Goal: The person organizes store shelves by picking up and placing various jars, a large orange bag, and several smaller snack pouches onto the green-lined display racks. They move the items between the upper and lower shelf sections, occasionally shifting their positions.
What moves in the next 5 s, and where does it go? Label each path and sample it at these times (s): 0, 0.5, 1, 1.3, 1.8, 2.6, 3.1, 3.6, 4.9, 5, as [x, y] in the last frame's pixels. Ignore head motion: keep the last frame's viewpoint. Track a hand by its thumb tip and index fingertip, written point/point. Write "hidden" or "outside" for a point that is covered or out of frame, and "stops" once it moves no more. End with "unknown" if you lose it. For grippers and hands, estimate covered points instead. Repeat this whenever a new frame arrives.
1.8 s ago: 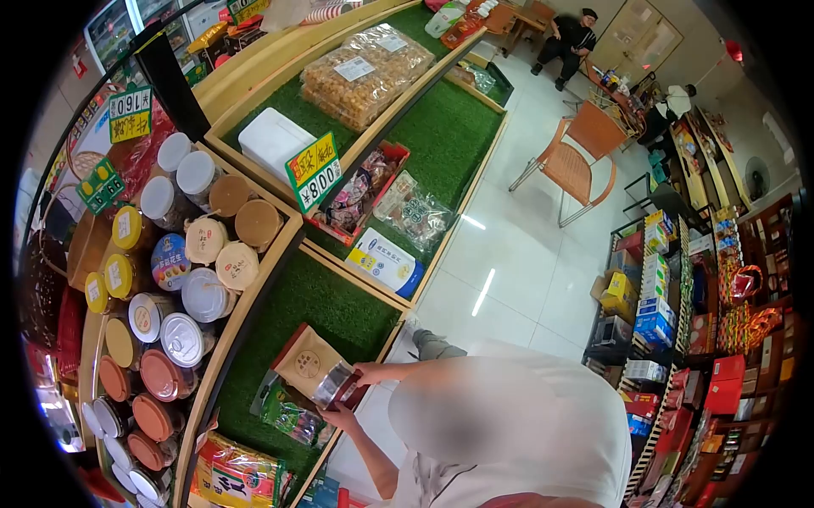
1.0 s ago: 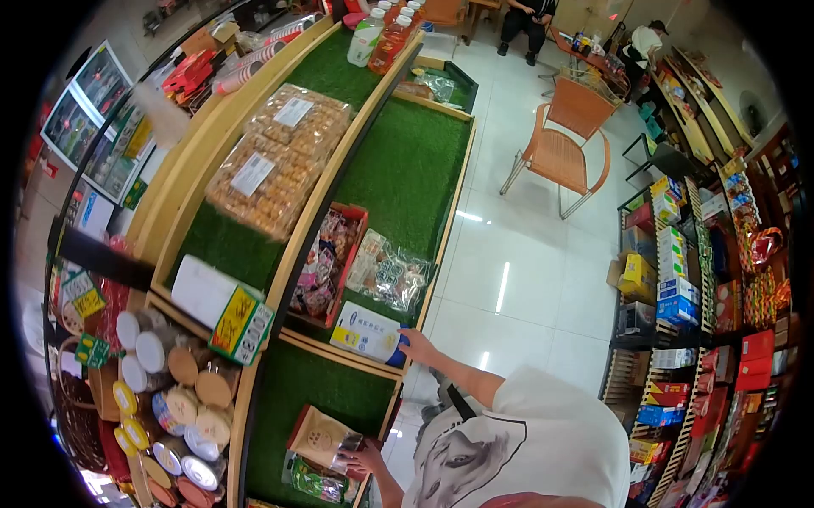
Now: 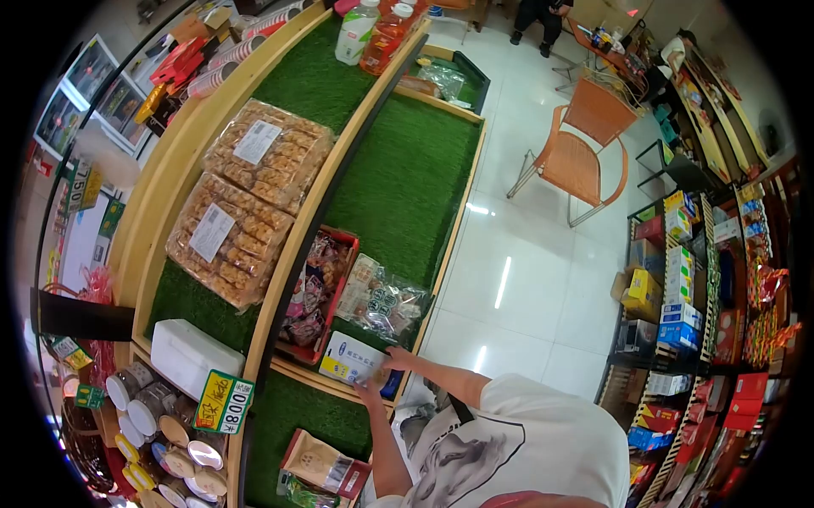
white and blue snack pouch: [359, 363] [355, 372] [370, 358] [362, 370] [341, 404] [334, 430] [331, 436] [327, 425] [321, 419] [320, 418]
clear snack bag with green label: [382, 300] [382, 300] [382, 300] [382, 300] [382, 300] [382, 300] [382, 300] [382, 300] [371, 339] [372, 342]
left hand: [368, 375]/[353, 377] [361, 378]/[352, 380] [365, 385]/[366, 380] [362, 397]/[359, 392] [347, 427]/[342, 423] [350, 444]/[336, 451] [370, 441]/[341, 443] [365, 433]/[334, 434] [370, 429]/[363, 427] [362, 428]/[349, 424]
right hand: [380, 368]/[382, 351] [365, 385]/[364, 370] [383, 377]/[378, 368] [376, 388]/[373, 378] [363, 416]/[362, 398] [366, 433]/[357, 419] [376, 421]/[373, 411] [409, 323]/[408, 315] [388, 349]/[386, 344] [392, 353]/[390, 348]

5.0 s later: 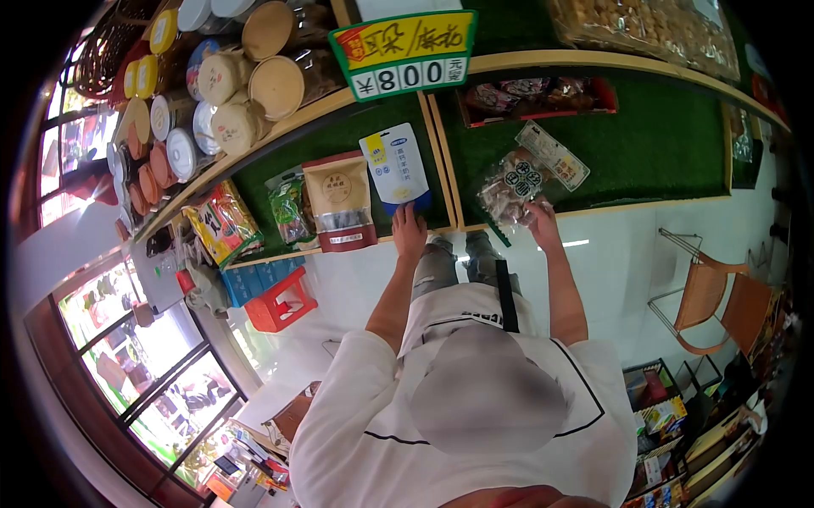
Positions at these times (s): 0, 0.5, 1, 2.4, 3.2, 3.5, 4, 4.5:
white and blue snack pouch: [396, 168] [393, 181] [372, 177] hidden hidden hidden hidden hidden
clear snack bag with green label: [528, 178] [501, 195] [416, 194] [386, 171] stops
left hand: [420, 217]/[415, 202] [413, 221]/[409, 202] [387, 224]/[382, 213] [409, 216]/[402, 194] [417, 212]/[406, 194] [421, 213]/[403, 191] stops
right hand: [528, 204]/[532, 200] [512, 224]/[510, 216] [428, 211]/[428, 204] [537, 229]/[555, 213] [516, 220]/[529, 209] [527, 223]/[530, 209] [535, 221]/[541, 216] [534, 225]/[539, 222]

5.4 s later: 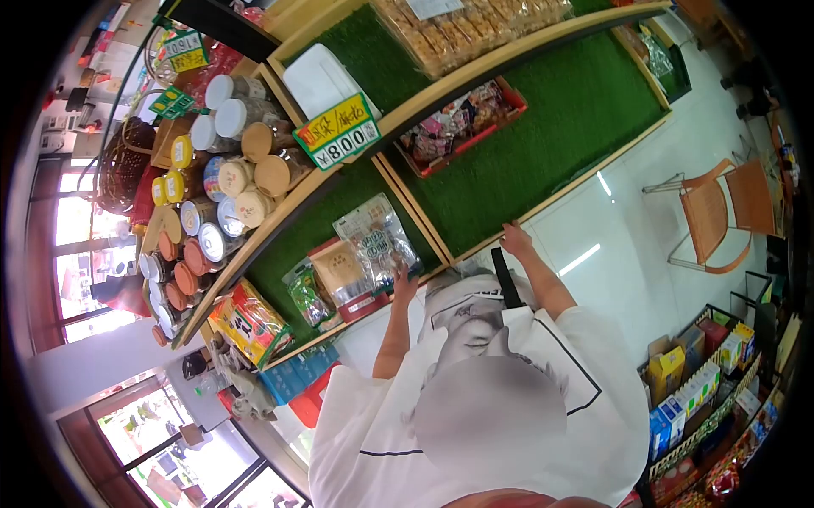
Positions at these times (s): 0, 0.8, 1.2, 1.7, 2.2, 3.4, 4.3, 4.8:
right hand: [502, 240]/[505, 225] [501, 251]/[503, 223] [500, 249]/[501, 222] [497, 257]/[503, 225] [495, 256]/[501, 225] [497, 253]/[501, 226] [493, 242]/[499, 223] [494, 242]/[498, 220]

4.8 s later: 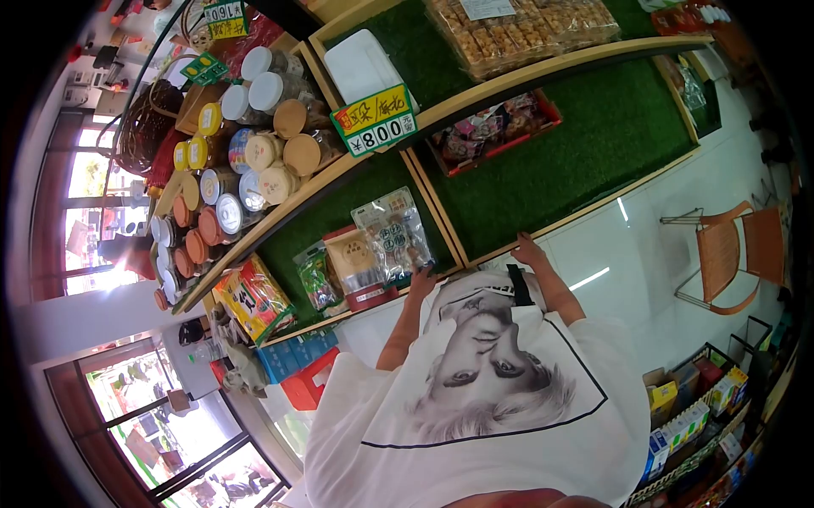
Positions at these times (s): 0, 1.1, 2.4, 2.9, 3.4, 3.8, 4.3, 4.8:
left hand: [436, 276]/[433, 264] [435, 277]/[433, 265] [438, 281]/[431, 266] [424, 316]/[410, 305] [417, 319]/[413, 314] [409, 330]/[406, 326] [414, 323]/[412, 317] [406, 319]/[404, 314]
right hand: [511, 251]/[518, 230] [513, 247]/[518, 232] [505, 265]/[506, 240] [478, 276]/[477, 250] [469, 283]/[471, 259] [464, 281]/[465, 252] [458, 287]/[466, 262] [457, 283]/[467, 259]

